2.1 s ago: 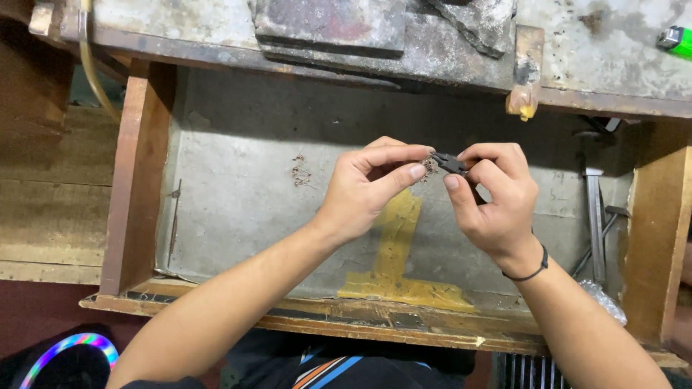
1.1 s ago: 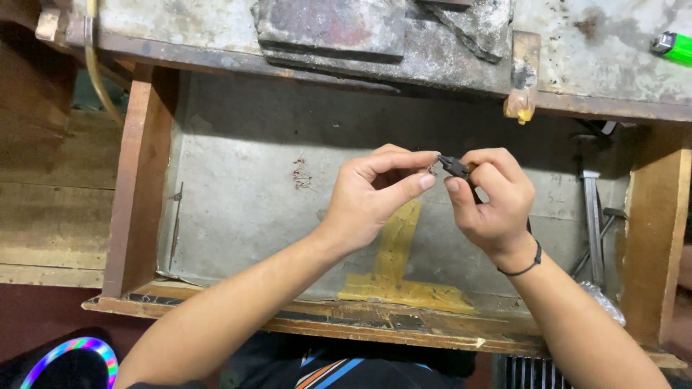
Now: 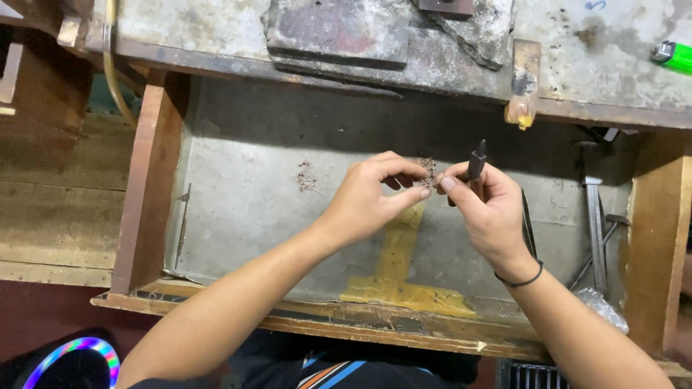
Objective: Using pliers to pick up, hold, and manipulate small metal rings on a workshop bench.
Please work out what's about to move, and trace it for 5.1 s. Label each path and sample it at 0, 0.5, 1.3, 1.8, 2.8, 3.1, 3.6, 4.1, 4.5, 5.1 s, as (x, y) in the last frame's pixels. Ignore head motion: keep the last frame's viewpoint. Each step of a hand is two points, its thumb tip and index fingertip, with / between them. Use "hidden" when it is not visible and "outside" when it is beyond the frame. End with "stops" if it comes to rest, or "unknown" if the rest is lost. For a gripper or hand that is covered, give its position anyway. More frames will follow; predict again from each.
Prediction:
small black pliers: (476, 173) (467, 179) (468, 190) (452, 185) (448, 186) (447, 188) (456, 183) (440, 191) (441, 200) (438, 189)
small metal ring with wire stem: (432, 185) (432, 182) (436, 183) (433, 166) (433, 173) (433, 173) (429, 172) (430, 168) (432, 171) (425, 163)
left hand: (424, 190)/(429, 172) (429, 184)/(434, 171) (434, 184)/(438, 173) (426, 172)/(428, 157) (428, 178)/(431, 162) (428, 178)/(431, 164) (427, 183)/(426, 166) (422, 174)/(427, 161) (425, 175)/(429, 161) (420, 170)/(422, 157)
right hand: (446, 178)/(448, 176) (438, 184)/(438, 181) (434, 196)/(437, 193) (456, 181)/(450, 212) (447, 186)/(452, 217) (449, 186)/(448, 216) (452, 183)/(462, 208) (452, 196)/(450, 225) (453, 201)/(414, 205) (444, 192)/(435, 224)

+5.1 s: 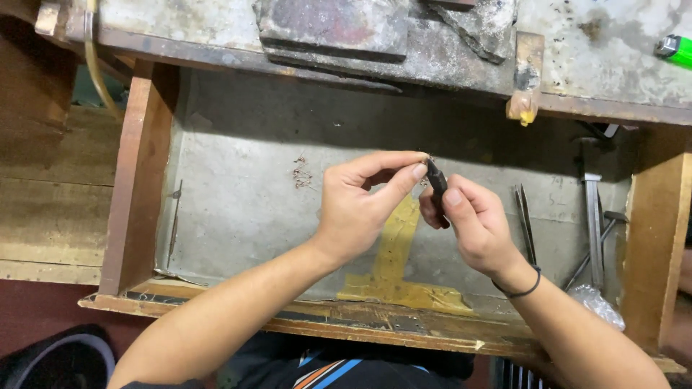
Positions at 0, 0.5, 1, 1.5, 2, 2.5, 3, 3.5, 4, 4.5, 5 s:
small black pliers: (439, 187) (441, 186) (439, 186) (444, 192) (443, 195) (445, 195) (446, 191) (442, 193) (450, 201) (458, 234) (459, 257)
small metal ring with wire stem: (426, 161) (429, 164) (427, 164) (435, 169) (437, 173) (437, 175) (433, 173) (431, 172) (443, 182) (446, 222) (444, 248)
left hand: (421, 169)/(423, 155) (424, 173)/(425, 158) (425, 172)/(429, 159) (439, 178)/(442, 165) (431, 177)/(437, 167) (430, 180)/(436, 167) (429, 179)/(433, 169) (433, 179)/(437, 165) (435, 184)/(443, 170) (444, 224)/(457, 211) (443, 253)/(461, 241)
right hand: (445, 190)/(436, 223) (445, 188)/(440, 213) (447, 187)/(443, 218) (453, 193)/(426, 215) (454, 195)/(431, 220) (452, 196)/(430, 220) (450, 190)/(456, 222) (446, 191)/(451, 224) (458, 200)/(460, 231) (467, 232)/(493, 247) (465, 251)/(491, 259)

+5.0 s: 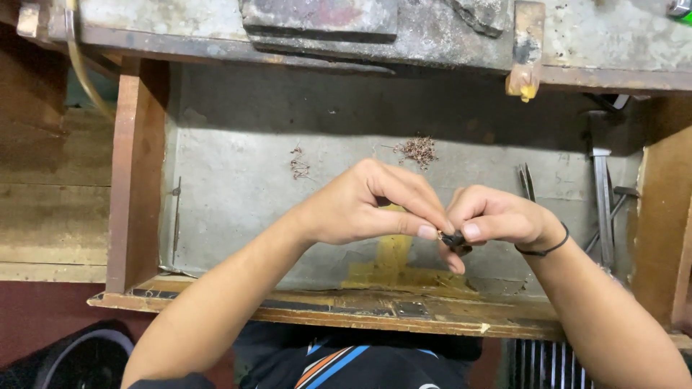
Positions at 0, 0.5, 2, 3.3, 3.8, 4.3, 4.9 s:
small black pliers: (457, 241) (462, 248) (432, 161) (464, 150) (466, 148) (446, 154) (447, 161)
small metal ring with wire stem: (440, 233) (441, 242) (413, 137) hidden hidden hidden hidden
small metal ring with wire stem: hidden hidden hidden hidden hidden (408, 130) (418, 140)
left hand: (437, 238)/(454, 225) (435, 244)/(451, 232) (411, 147)/(415, 128) (276, 142)/(293, 147) (275, 139)/(287, 144) (403, 140)/(404, 126) (414, 148)/(414, 137)
right hand: (463, 234)/(491, 242) (460, 237)/(489, 252) (442, 161)/(453, 201) (457, 150)/(468, 158) (459, 149)/(470, 158) (442, 159)/(454, 178) (445, 161)/(457, 184)

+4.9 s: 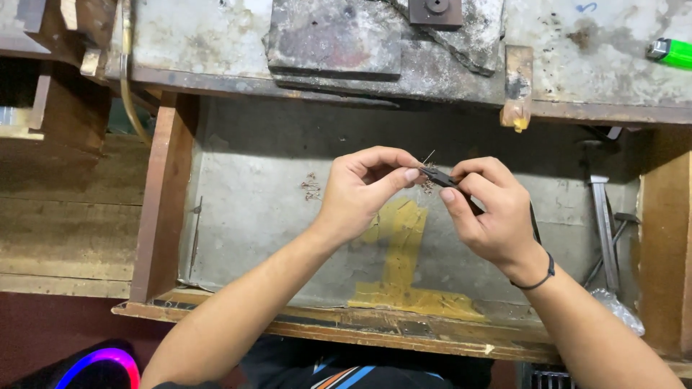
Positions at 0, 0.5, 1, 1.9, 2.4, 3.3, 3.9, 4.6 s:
small black pliers: (449, 184) (443, 187) (446, 184) (458, 177) (456, 177) (455, 181) (459, 181) (471, 175)
small metal ring with wire stem: (422, 164) (422, 165) (420, 166) (416, 174) (413, 171) (426, 169) (429, 170) (430, 191)
left hand: (418, 172)/(418, 161) (420, 174)/(419, 161) (417, 174)/(416, 165) (413, 178)/(417, 169) (410, 176)/(413, 166) (420, 177)/(422, 158) (425, 183)/(424, 161) (422, 197)/(432, 148)
right hand: (447, 183)/(459, 205) (445, 185)/(460, 217) (444, 182)/(458, 208) (455, 177)/(465, 200) (455, 176)/(464, 201) (452, 180)/(464, 201) (452, 180)/(464, 200) (442, 183)/(444, 180)

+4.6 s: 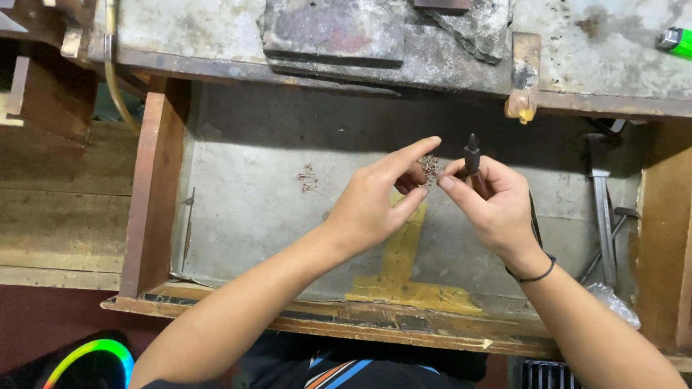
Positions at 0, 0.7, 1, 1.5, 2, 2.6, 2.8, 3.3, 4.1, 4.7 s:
small black pliers: (472, 168) (463, 173) (463, 173) (457, 169) (447, 177) (445, 180) (444, 181) (448, 182) (443, 201) (443, 190)
small metal ring with wire stem: (430, 184) (430, 177) (430, 176) (420, 159) (426, 159) (429, 166) (430, 167) (432, 164) (437, 172) (431, 170)
left hand: (422, 190)/(434, 139) (426, 177)/(431, 162) (427, 176)/(431, 159) (415, 162)/(416, 148) (421, 165)/(423, 151) (425, 170)/(427, 154) (425, 171)/(427, 155) (424, 172)/(427, 155) (428, 178)/(433, 162) (426, 177)/(428, 162)
right hand: (443, 175)/(445, 173) (427, 185)/(431, 178) (428, 186)/(432, 181) (455, 172)/(449, 202) (448, 178)/(456, 208) (446, 180)/(454, 210) (444, 181)/(452, 213) (447, 183)/(455, 209) (458, 196)/(445, 236) (451, 190)/(435, 217)

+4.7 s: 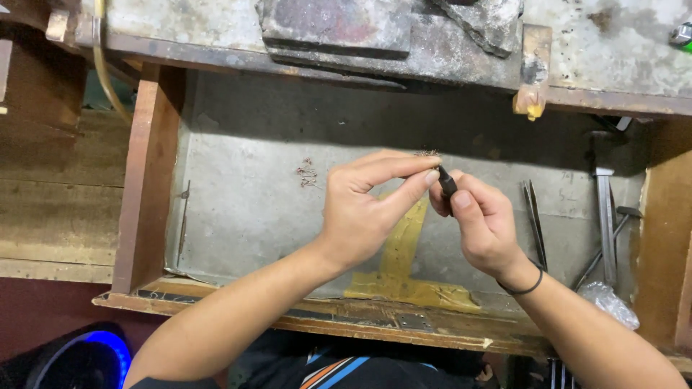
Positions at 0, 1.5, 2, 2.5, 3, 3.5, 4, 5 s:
small black pliers: (449, 188) (449, 192) (447, 193) (445, 193) (446, 191) (450, 200) (454, 210) (454, 245)
small metal ring with wire stem: (438, 168) (442, 169) (442, 172) (441, 172) (438, 176) (447, 179) (449, 194) (447, 233)
left hand: (434, 175)/(437, 159) (435, 175)/(441, 162) (434, 177)/(440, 162) (436, 183)/(437, 166) (437, 186)/(435, 172) (434, 178)/(446, 169) (439, 194)/(452, 179) (440, 234)/(456, 221)
right hand: (457, 188)/(440, 216) (461, 190)/(443, 225) (459, 192)/(448, 226) (458, 194)/(446, 223) (453, 193)/(450, 221) (462, 197)/(440, 227) (464, 209)/(465, 238) (461, 237)/(451, 267)

